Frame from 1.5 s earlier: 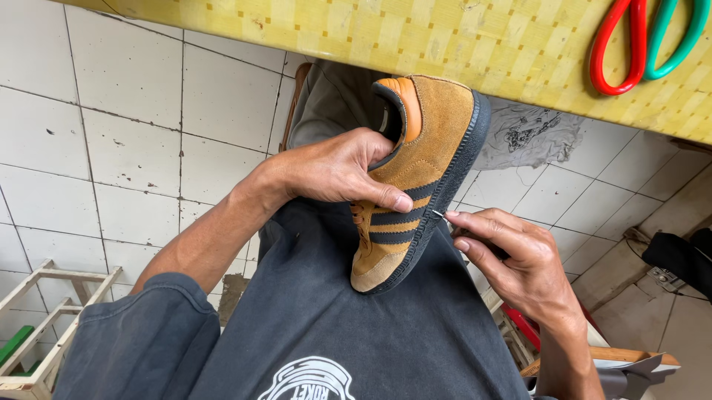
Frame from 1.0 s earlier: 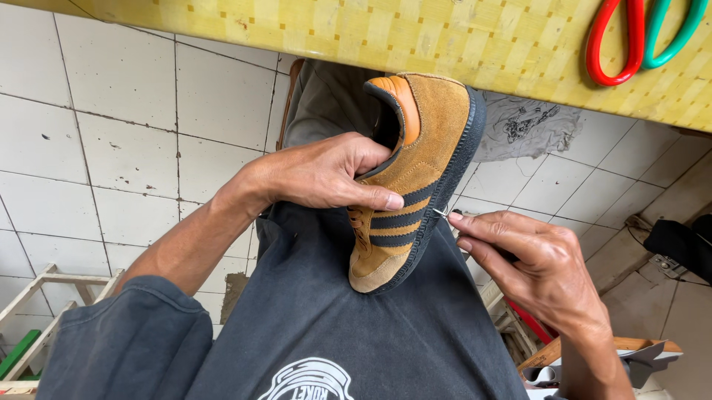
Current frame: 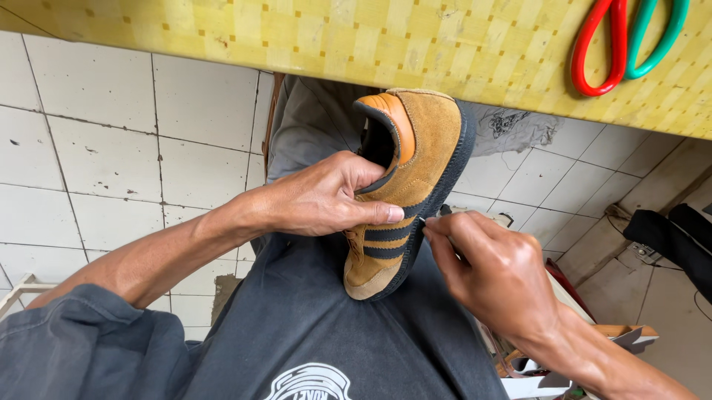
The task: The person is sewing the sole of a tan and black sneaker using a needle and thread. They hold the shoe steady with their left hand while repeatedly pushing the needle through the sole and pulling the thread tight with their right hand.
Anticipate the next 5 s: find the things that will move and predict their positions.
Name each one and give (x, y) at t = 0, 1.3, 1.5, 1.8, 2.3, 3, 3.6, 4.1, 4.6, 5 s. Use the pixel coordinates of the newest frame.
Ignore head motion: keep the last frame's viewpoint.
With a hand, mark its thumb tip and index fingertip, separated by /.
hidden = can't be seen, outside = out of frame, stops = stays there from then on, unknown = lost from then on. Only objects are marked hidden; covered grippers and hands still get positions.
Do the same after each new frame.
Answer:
stitching awl with dark handle: (448, 241) (469, 235) (469, 235) (468, 238) (473, 241) (475, 231) (467, 235) (467, 230) (467, 226) (508, 252)
thin dark sewing thread: hidden (191, 83) (185, 92) hidden hidden hidden hidden (444, 238) (446, 222) (459, 228)
left hand: (403, 215)/(376, 221) (335, 144)/(331, 155) (347, 142)/(353, 161) (385, 176)/(402, 178) (399, 212)/(405, 207) (386, 208)/(380, 217) (351, 134)/(336, 163) (412, 204)/(344, 198) (417, 210)/(357, 168) (419, 214)/(357, 169)
right hand: (438, 228)/(442, 240) (445, 228)/(443, 224) (445, 230)/(445, 225) (443, 233)/(443, 225) (447, 235)/(447, 225) (444, 234)/(457, 213) (441, 229)/(447, 238) (454, 247)/(447, 262) (469, 224)/(456, 218) (495, 245)/(491, 242)

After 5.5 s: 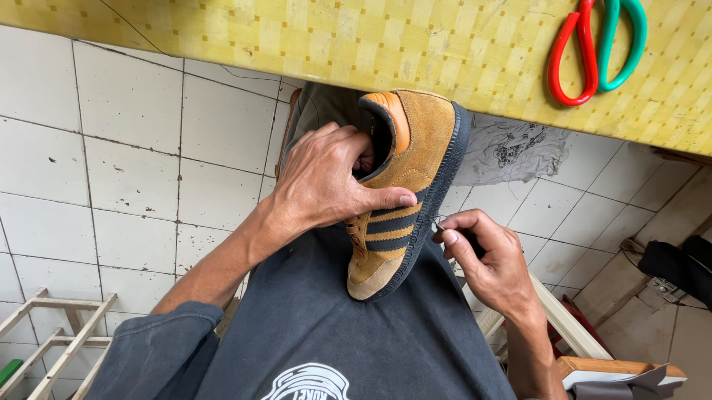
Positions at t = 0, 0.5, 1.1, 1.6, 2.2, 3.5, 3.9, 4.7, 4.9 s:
stitching awl with dark handle: (465, 237) (470, 240) (605, 282) (481, 218) (500, 227) (467, 197) (468, 198) (481, 241) (458, 232)
thin dark sewing thread: (439, 221) (441, 223) (515, 237) (448, 198) (444, 215) (419, 200) (418, 205) hidden hidden
left hand: (415, 201)/(359, 167) (417, 200)/(359, 170) (408, 195)/(354, 174) (408, 196)/(352, 175) (326, 128)/(308, 160) (306, 137)/(287, 110) (408, 221)/(387, 140) (384, 216)/(402, 202) (384, 214)/(406, 198)
right hand: (448, 232)/(444, 232) (454, 236)/(452, 239) (612, 273)/(614, 273) (465, 198)/(451, 188) (455, 212)/(454, 209) (418, 194)/(421, 189) (420, 199)/(432, 196) (457, 246)/(447, 204) (438, 243)/(432, 213)

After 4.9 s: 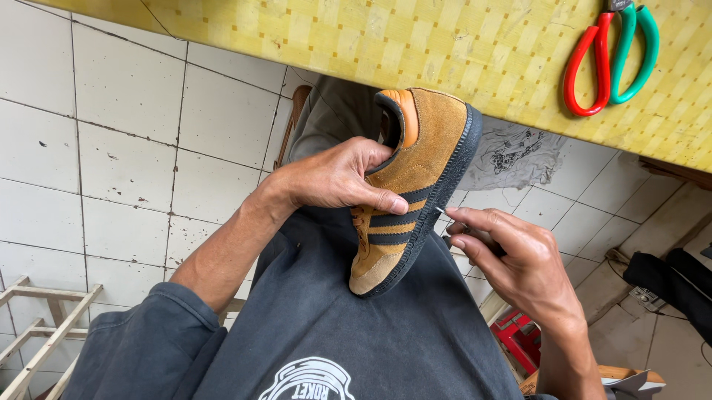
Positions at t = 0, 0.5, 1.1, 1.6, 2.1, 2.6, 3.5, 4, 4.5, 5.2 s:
tan and black sneaker: (416, 186) (417, 185) (424, 186) (423, 182) (422, 189) (416, 197) (421, 197) (425, 199) (423, 199) (416, 192)
stitching awl with dark handle: (474, 231) (473, 228) (486, 228) (470, 224) (470, 223) (480, 220) (476, 218) (478, 219) (488, 223) (463, 224)
thin dark sewing thread: hidden hidden hidden hidden hidden hidden (215, 50) (249, 63) hidden hidden
left hand: (404, 210)/(424, 196) (408, 210)/(419, 199) (425, 211)/(428, 208) (422, 203)/(391, 201) (426, 214)/(378, 190) (346, 152)/(338, 154) (418, 186)/(415, 193) (417, 197)/(403, 202) (414, 198)/(406, 203) (406, 170)/(376, 188)
right hand: (453, 242)/(450, 212) (455, 240)/(449, 212) (470, 236)/(468, 221) (465, 217)/(466, 228) (451, 219)/(454, 220) (453, 218)/(462, 219) (461, 220)/(464, 205) (459, 221)/(463, 204) (455, 222)/(473, 214) (434, 216)/(446, 230)

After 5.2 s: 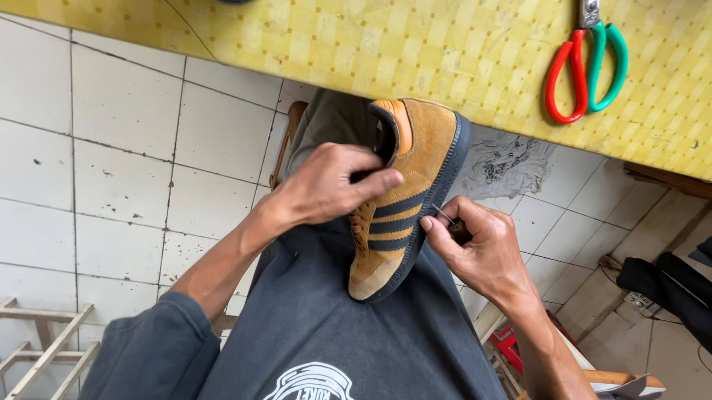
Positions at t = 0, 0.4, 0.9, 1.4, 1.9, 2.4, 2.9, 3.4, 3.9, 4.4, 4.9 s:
tan and black sneaker: (409, 196) (412, 197) (411, 195) (411, 196) (412, 195) (412, 195) (413, 198) (408, 211) (402, 207) stops
stitching awl with dark handle: (455, 226) (479, 232) (492, 230) (484, 224) (462, 228) (477, 226) (619, 248) (477, 251) (470, 220) (482, 231) (487, 193)
thin dark sewing thread: hidden (452, 218) (450, 214) (447, 213) (444, 215) (446, 213) (516, 211) (448, 222) (444, 204) (440, 221) (438, 183)
left hand: (399, 174)/(371, 193) (415, 183)/(362, 184) (415, 183)/(365, 165) (416, 185)/(367, 165) (416, 184)/(369, 164) (417, 184)/(372, 164) (418, 175)/(369, 184) (414, 170)/(386, 200) (410, 167)/(377, 194) (409, 167)/(368, 192) (369, 161)/(339, 175)
right hand: (427, 219)/(439, 232) (492, 237)/(470, 252) (478, 227)/(473, 216) (467, 213)/(460, 208) (454, 225)/(447, 225) (462, 218)/(453, 218) (663, 228)/(662, 231) (463, 243)/(467, 241) (464, 198)/(438, 195) (449, 225)/(439, 230) (440, 180)/(443, 174)

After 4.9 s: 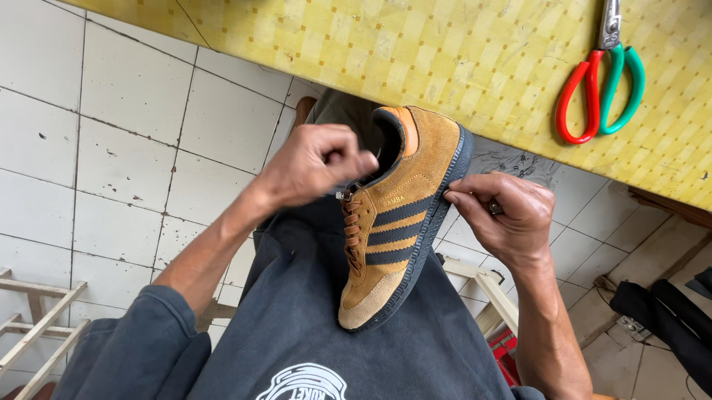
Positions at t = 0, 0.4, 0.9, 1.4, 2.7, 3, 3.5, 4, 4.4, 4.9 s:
stitching awl with dark handle: (494, 208) (491, 205) (486, 205) (486, 196) (483, 226) (527, 239) (480, 253) (462, 237) stops
thin dark sewing thread: (445, 193) (251, 83) (253, 78) (246, 67) hidden hidden hidden hidden hidden hidden
left hand: (377, 165)/(345, 176) (306, 79)/(318, 104) (350, 83)/(358, 99) (366, 99)/(376, 106) (419, 225)/(408, 214) (408, 218)/(423, 202) (405, 217)/(415, 206) (403, 215)/(419, 206) (402, 218)/(415, 208) (405, 217)/(411, 213)
right hand: (447, 190)/(451, 185) (448, 189)/(452, 184) (444, 188)/(445, 187) (441, 183)/(440, 183) (442, 206)/(444, 201) (507, 231)/(522, 211) (461, 257)/(457, 236) (447, 242)/(435, 218) (443, 246)/(439, 220) (451, 237)/(450, 236)

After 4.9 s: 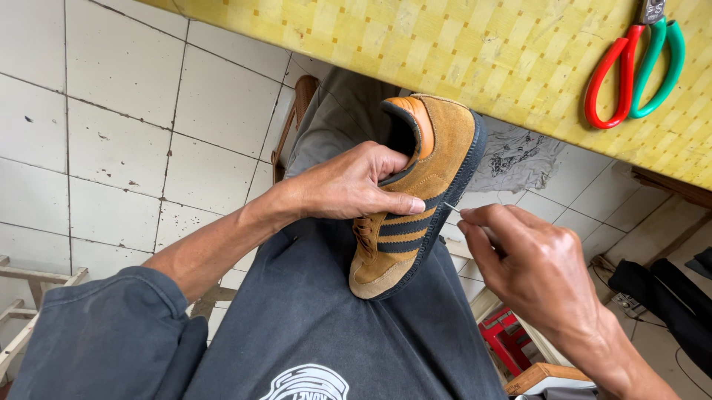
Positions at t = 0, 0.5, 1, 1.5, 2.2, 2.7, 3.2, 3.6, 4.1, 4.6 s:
tan and black sneaker: (419, 191) (422, 186) (419, 200) (422, 202) (423, 203) (426, 204) (418, 200) stops
stitching awl with dark handle: (481, 230) (464, 223) (476, 221) (480, 219) (471, 216) (485, 219) (476, 222) (468, 220) (499, 231) (524, 230)
thin dark sewing thread: hidden hidden hidden (240, 52) (265, 57) (266, 53) (266, 49) (235, 50) (471, 213) (467, 212)
left hand: (424, 209)/(428, 203) (427, 205)/(411, 206) (385, 170)/(378, 176) (381, 140)/(394, 157) (413, 190)/(389, 193) (403, 191)/(402, 205) (388, 173)/(381, 179) (419, 177)/(389, 189) (435, 176)/(380, 173) (429, 176)/(373, 160)
right hand: (471, 228)/(470, 227) (454, 209)/(450, 211) (459, 214)/(460, 209) (457, 218)/(473, 209) (459, 220)/(480, 215) (461, 217)/(485, 223) (450, 217)/(468, 230) (444, 215)/(452, 226) (505, 233)/(483, 243) (503, 231)/(510, 222)

